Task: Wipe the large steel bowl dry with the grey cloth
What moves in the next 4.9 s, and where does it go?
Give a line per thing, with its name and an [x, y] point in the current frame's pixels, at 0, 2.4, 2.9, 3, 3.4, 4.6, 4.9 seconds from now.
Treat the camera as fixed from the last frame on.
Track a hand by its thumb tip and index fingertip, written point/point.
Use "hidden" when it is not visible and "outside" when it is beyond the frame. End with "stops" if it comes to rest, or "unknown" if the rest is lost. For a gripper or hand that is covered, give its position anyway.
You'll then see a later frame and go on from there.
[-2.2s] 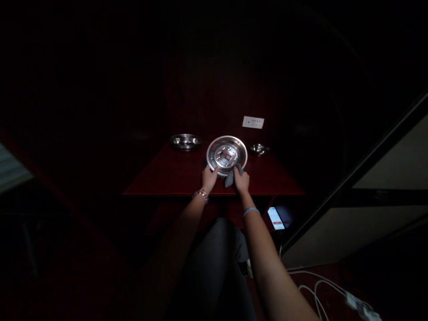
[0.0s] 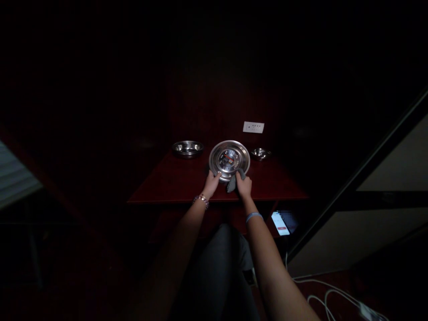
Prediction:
left hand: [221, 174]/[218, 167] [220, 171]/[222, 172] stops

